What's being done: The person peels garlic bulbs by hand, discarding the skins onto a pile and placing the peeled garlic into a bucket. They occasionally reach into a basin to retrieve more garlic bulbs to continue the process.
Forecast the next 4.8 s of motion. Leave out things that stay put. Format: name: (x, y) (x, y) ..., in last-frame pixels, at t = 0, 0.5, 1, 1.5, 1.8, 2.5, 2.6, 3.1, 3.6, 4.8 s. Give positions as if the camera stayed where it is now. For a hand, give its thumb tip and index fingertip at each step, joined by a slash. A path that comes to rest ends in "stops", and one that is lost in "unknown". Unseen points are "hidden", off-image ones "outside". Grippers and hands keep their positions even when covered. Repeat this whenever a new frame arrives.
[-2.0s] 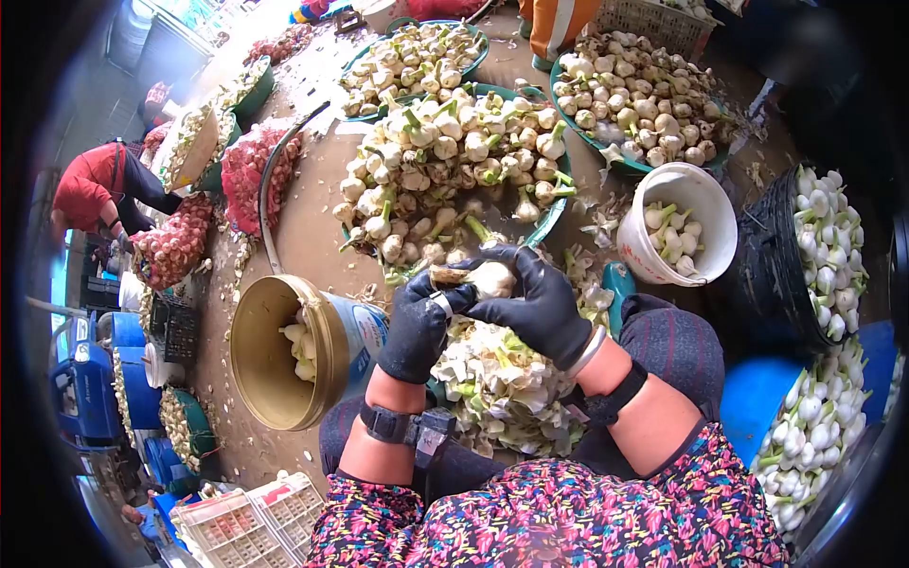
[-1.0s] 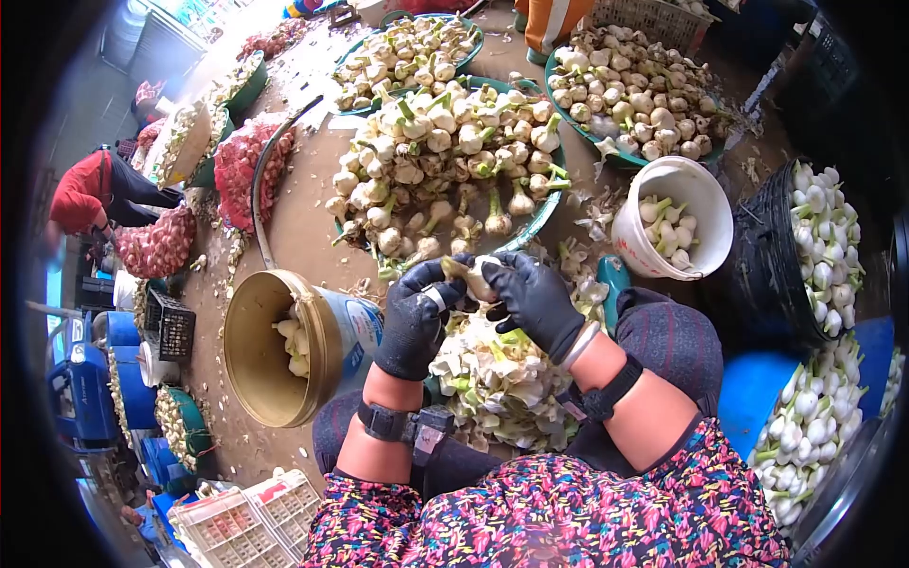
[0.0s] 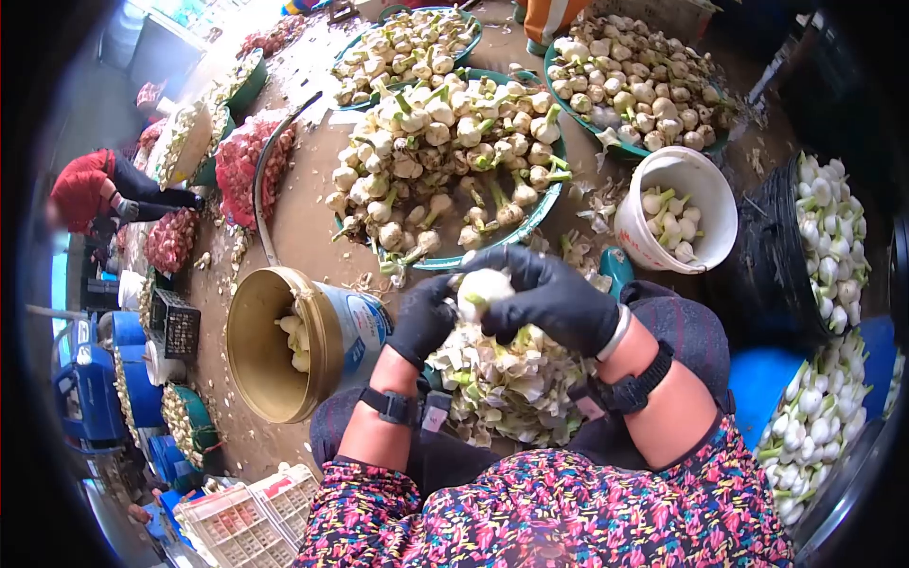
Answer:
garlic bulb with stem: (484, 293) (467, 286) (466, 303) (442, 252) (472, 265) (329, 256) (255, 271) hidden hidden hidden
garlic bulb with stem: hidden hidden hidden hidden hidden hidden hidden hidden (486, 263) (467, 266)
left hand: (455, 302)/(458, 275) (466, 293)/(463, 273) (463, 302)/(468, 282) (416, 267)/(420, 255) (445, 284)/(445, 263) (298, 280)/(304, 268) (252, 284)/(254, 282) (428, 265)/(421, 241) (446, 273)/(456, 253) (431, 281)/(445, 264)
right hand: (492, 315)/(467, 275) (482, 296)/(472, 264) (480, 321)/(483, 307) (497, 290)/(508, 287) (481, 262)/(495, 270) (496, 272)/(503, 270) (497, 272)/(513, 276) (503, 280)/(494, 247) (473, 274)/(472, 218) (453, 295)/(455, 237)

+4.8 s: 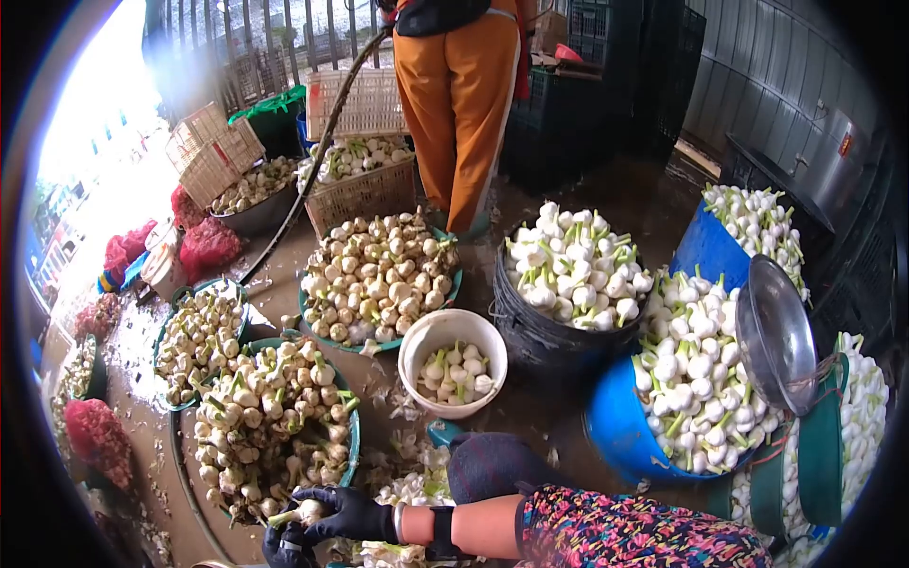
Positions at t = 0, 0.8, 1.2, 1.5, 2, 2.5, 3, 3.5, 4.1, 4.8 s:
garlic bulb with stem: (308, 513) (346, 546) (313, 515) (306, 526) (294, 512) (244, 526) hidden hidden hidden hidden
garlic bulb with stem: hidden hidden hidden hidden hidden hidden hidden hidden (303, 508) (320, 523)
left hand: (293, 531)/(295, 518) (317, 521)/(312, 509) (300, 528)/(291, 506) (289, 529)/(289, 520) (297, 535)/(293, 524) (228, 545)/(223, 533) (291, 506)/(280, 497) (309, 483)/(299, 489) (267, 520)/(281, 510) (299, 536)/(298, 518)
right hand: (312, 534)/(292, 498) (320, 529)/(325, 543) (308, 515)/(300, 505) (318, 523)/(313, 518) (314, 521)/(322, 510) (366, 532)/(367, 533) (353, 541)/(353, 528) (349, 533)/(347, 519) (307, 531)/(295, 490) (319, 521)/(306, 502)

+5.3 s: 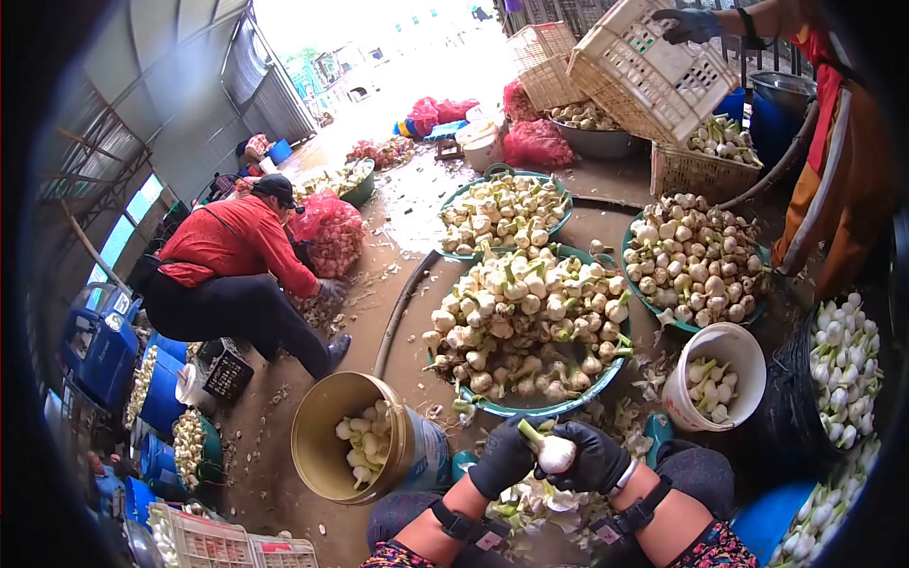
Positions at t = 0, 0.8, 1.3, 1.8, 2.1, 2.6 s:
garlic bulb with stem: (555, 453) (515, 400) (552, 421) (539, 410) (553, 421) (514, 396)
left hand: (536, 444)/(544, 420) (493, 407)/(504, 396) (536, 428)/(536, 410) (519, 417)/(521, 399) (537, 427)/(538, 410) (486, 393)/(500, 385)
right hand: (558, 434)/(537, 437) (552, 489)/(541, 479) (556, 434)/(557, 411) (565, 443)/(571, 438) (560, 430)/(567, 421) (609, 415)/(609, 414)

